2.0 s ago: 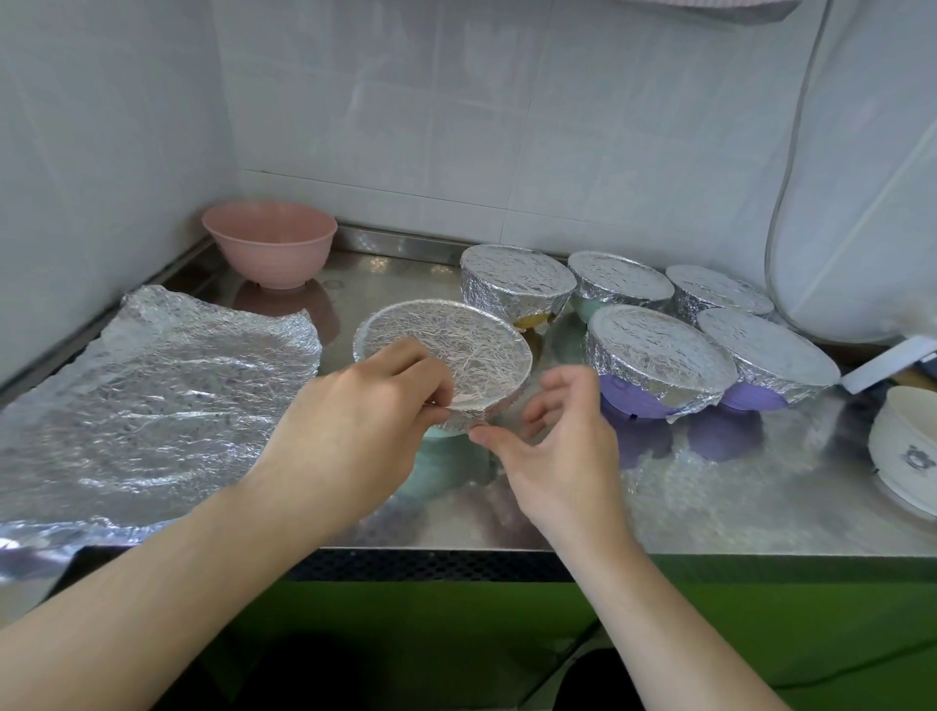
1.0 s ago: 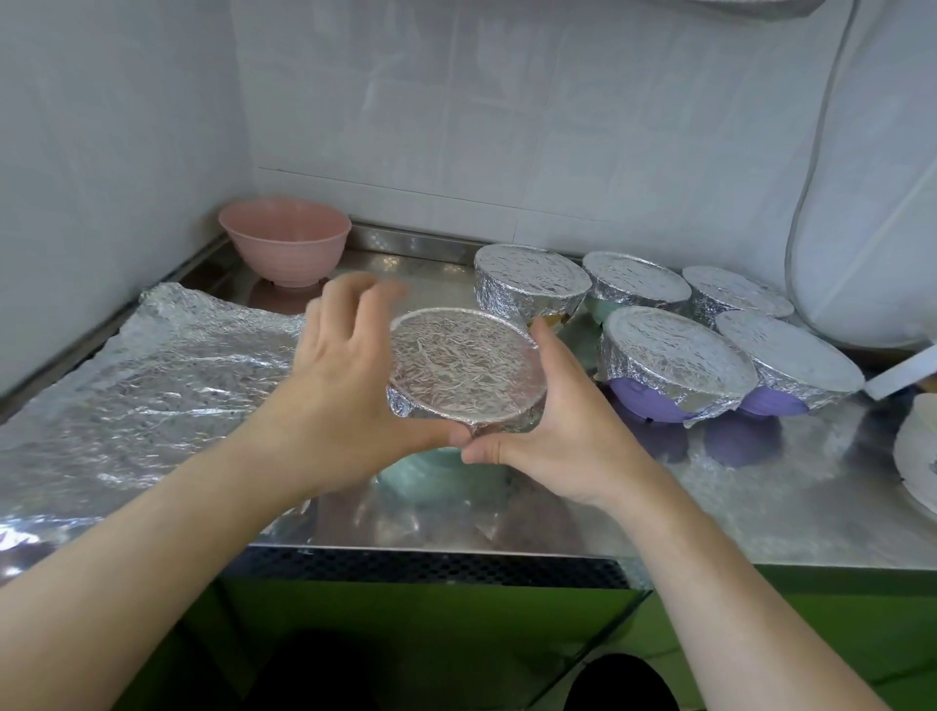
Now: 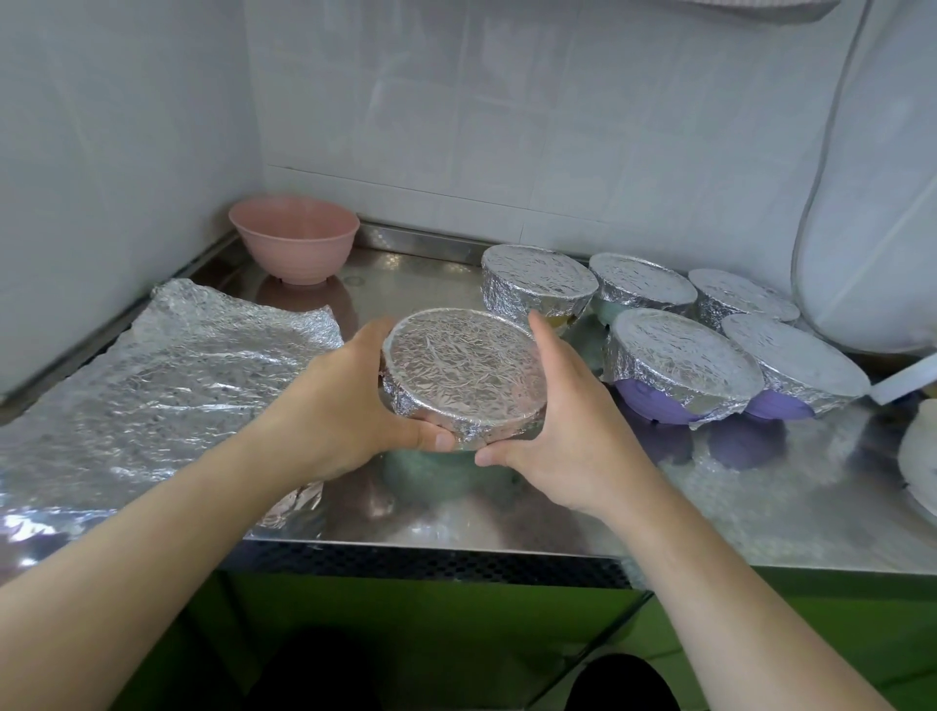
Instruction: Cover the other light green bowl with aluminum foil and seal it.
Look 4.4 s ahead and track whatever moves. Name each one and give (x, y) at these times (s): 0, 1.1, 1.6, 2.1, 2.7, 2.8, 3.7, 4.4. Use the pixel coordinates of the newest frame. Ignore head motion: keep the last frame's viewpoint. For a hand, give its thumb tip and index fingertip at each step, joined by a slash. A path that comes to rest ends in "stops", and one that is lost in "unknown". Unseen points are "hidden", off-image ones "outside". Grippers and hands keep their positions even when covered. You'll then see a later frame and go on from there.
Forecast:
foil-covered light green bowl: (463, 377) (464, 379) (460, 378) (474, 365) (453, 355) stops
left hand: (460, 453)/(426, 333) (457, 455)/(415, 333) (427, 454)/(379, 333) (507, 429)/(483, 360) (478, 426)/(473, 415) (478, 427)/(473, 412) (459, 428)/(452, 415) (466, 424)/(458, 415)
right hand: (468, 455)/(536, 302) (469, 458)/(526, 308) (489, 437)/(529, 330) (521, 410)/(537, 372) (510, 416)/(519, 415) (502, 420)/(517, 414) (482, 416)/(506, 417) (480, 420)/(498, 419)

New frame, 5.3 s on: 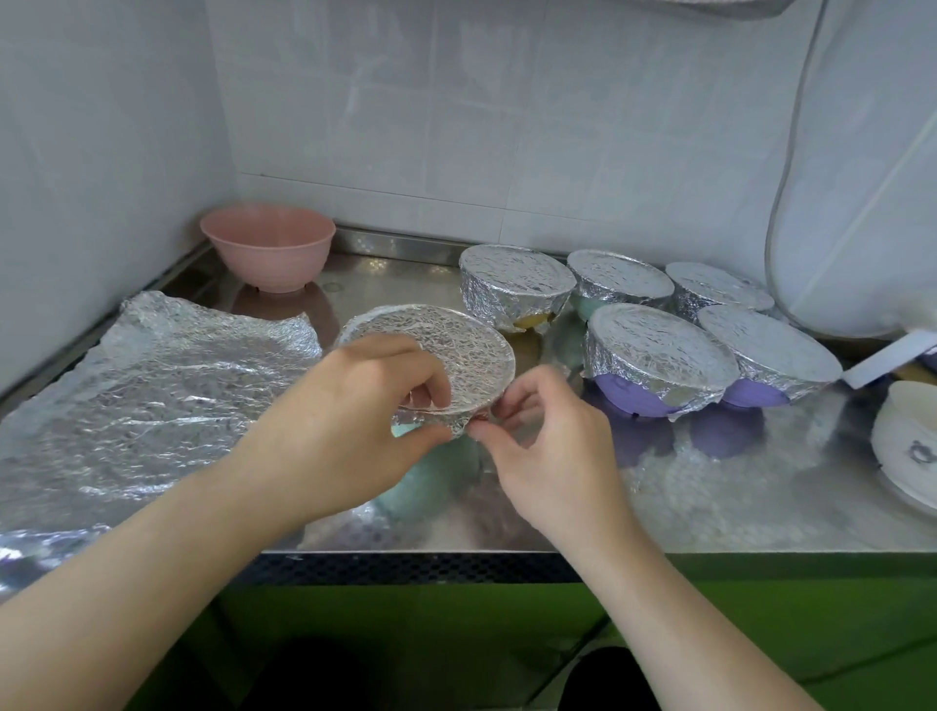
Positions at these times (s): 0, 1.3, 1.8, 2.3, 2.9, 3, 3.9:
foil-covered light green bowl: (436, 361) (422, 357) (427, 355) (426, 357) (413, 347) stops
left hand: (447, 435)/(443, 412) (445, 423)/(443, 414) (444, 422)/(440, 417) (437, 421)/(433, 414) (423, 432)/(422, 405) (421, 432)/(421, 404) (445, 433)/(422, 401)
right hand: (469, 423)/(507, 409) (484, 434)/(490, 435) (479, 414)/(498, 407) (477, 400)/(479, 403) (474, 399)/(471, 405) (474, 400)/(472, 407) (471, 401)/(474, 399)

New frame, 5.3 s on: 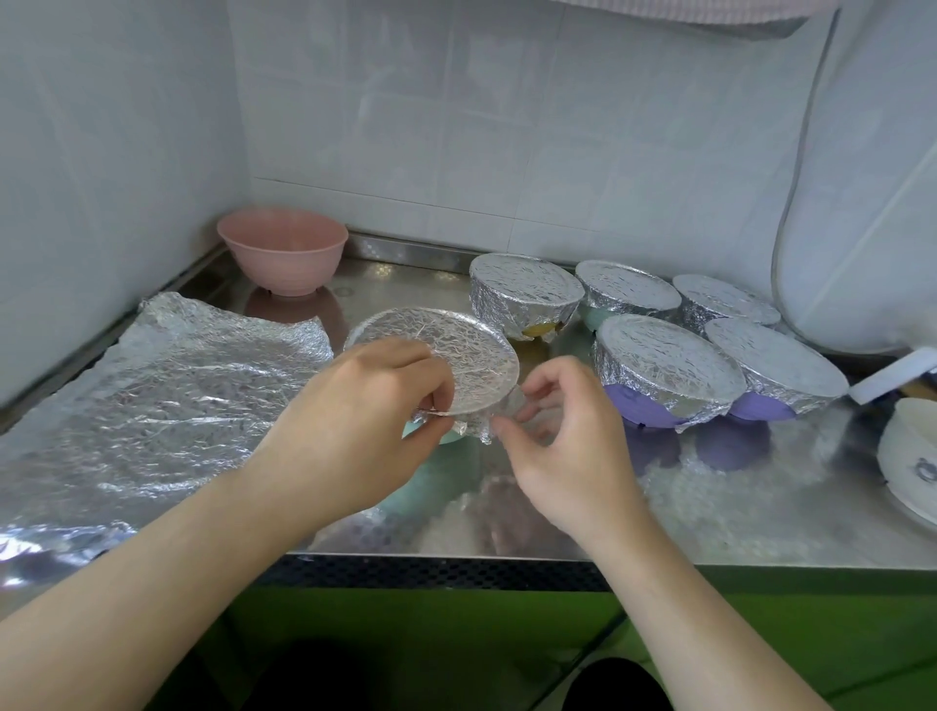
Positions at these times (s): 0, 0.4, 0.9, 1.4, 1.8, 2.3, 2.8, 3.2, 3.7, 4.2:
foil-covered light green bowl: (441, 361) (439, 359) (430, 355) (432, 361) (433, 357) (431, 355) (424, 346) (433, 370) (433, 365) (442, 367)
left hand: (448, 422)/(441, 413) (458, 429)/(445, 414) (447, 426)/(442, 421) (447, 427)/(436, 417) (445, 428)/(432, 410) (447, 428)/(433, 408) (434, 432)/(429, 420) (427, 431)/(418, 412) (438, 427)/(430, 415) (428, 418)/(425, 414)
right hand: (494, 419)/(523, 396) (478, 423)/(490, 433) (484, 441)/(493, 454) (483, 416)/(494, 407) (472, 409)/(485, 413) (467, 414)/(476, 412) (444, 432)/(468, 407) (450, 432)/(471, 410) (502, 413)/(504, 404) (483, 407)/(485, 410)

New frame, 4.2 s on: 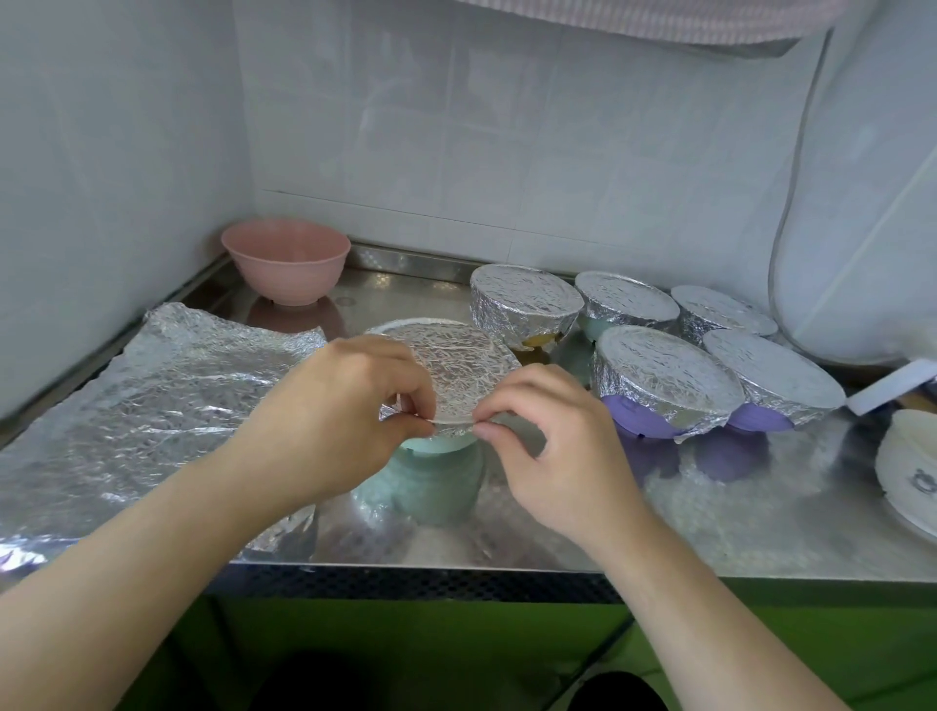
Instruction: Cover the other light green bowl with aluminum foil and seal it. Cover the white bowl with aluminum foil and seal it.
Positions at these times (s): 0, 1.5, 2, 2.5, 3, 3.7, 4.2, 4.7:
foil-covered light green bowl: (444, 378) (402, 282) (407, 275) stops
white bowl with chopped carrot: (909, 471) (909, 471) (909, 471) (909, 471) (902, 472) (851, 395) (468, 380) (455, 377)
left hand: (430, 429)/(427, 426) (366, 291)/(373, 288) (389, 274)/(385, 293) (731, 395)/(759, 387) outside (911, 418)/(878, 389) (426, 408)/(392, 368) (429, 383)/(407, 361)
right hand: (485, 418)/(486, 421) (430, 293)/(434, 282) (454, 306)/(453, 301) (845, 418)/(842, 389) outside outside (522, 422)/(517, 386) (492, 401)/(490, 391)

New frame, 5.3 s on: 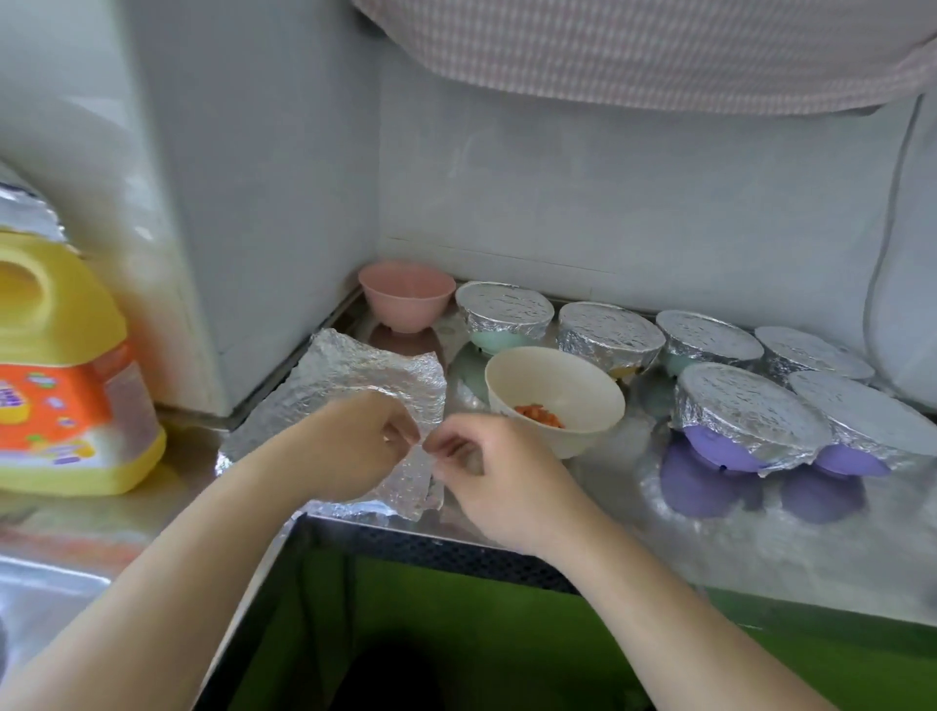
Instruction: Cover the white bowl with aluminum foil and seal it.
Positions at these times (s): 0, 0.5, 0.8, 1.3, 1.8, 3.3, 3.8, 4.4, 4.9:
aluminum foil sheet: (351, 403) (350, 405) (353, 394) (416, 354) (500, 414) (554, 416) (576, 424) (547, 448) (549, 450)
left hand: (398, 443)/(421, 447) (413, 511)/(405, 461) (385, 411)/(362, 431) (480, 426)/(473, 430) (446, 369)/(433, 386) (493, 388)/(486, 405) (594, 387)/(551, 358) (552, 380)/(556, 366) (569, 387)/(542, 362)
right hand: (437, 462)/(421, 447) (406, 478)/(392, 487) (407, 407)/(418, 397) (474, 371)/(462, 370) (565, 399)/(559, 398) (658, 430)/(648, 433) (668, 359)/(661, 349) (580, 380)/(560, 368) (583, 384)/(567, 369)

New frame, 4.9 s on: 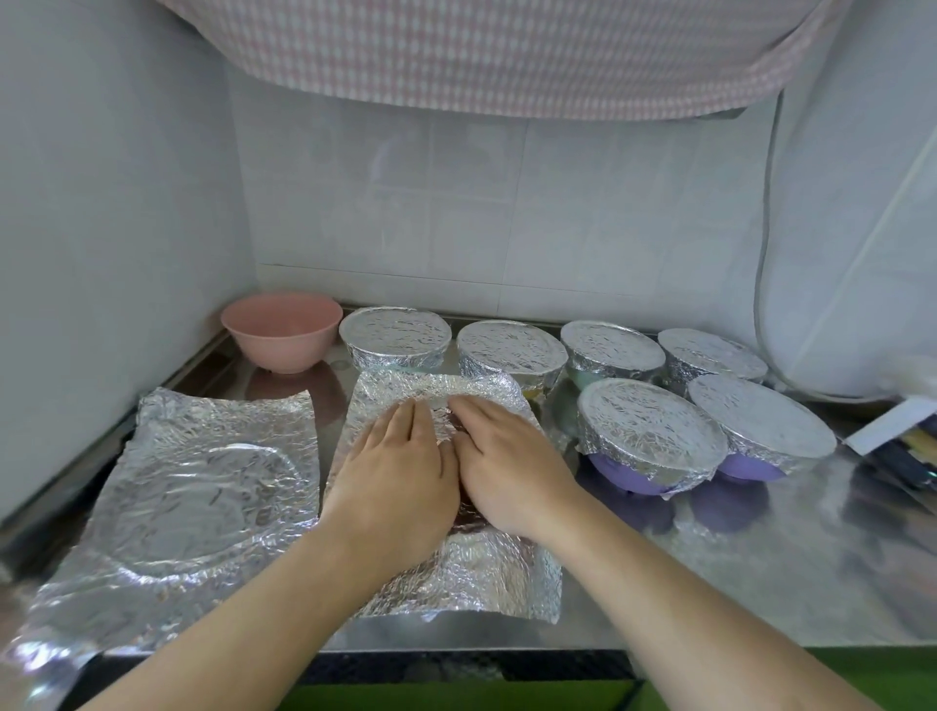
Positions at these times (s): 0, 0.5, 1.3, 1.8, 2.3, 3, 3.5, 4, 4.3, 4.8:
aluminum foil sheet: (447, 498) (447, 490) (447, 499) (450, 493) (449, 491) (449, 488) (450, 495) (453, 481) (460, 475) (467, 489)
left hand: (440, 440)/(421, 405) (436, 447)/(418, 415) (450, 410)/(444, 406) (432, 440)/(430, 456) (417, 464)/(408, 469) (405, 461)/(412, 459) (410, 472)/(408, 458) (457, 481)/(409, 416) (448, 471)/(421, 440) (466, 429)/(445, 402)
right hand: (466, 427)/(453, 409) (468, 478)/(487, 413) (451, 437)/(443, 402) (476, 437)/(477, 424) (462, 424)/(458, 420) (476, 445)/(496, 408) (449, 414)/(441, 395) (478, 446)/(493, 397) (476, 473)/(492, 408) (500, 441)/(504, 380)

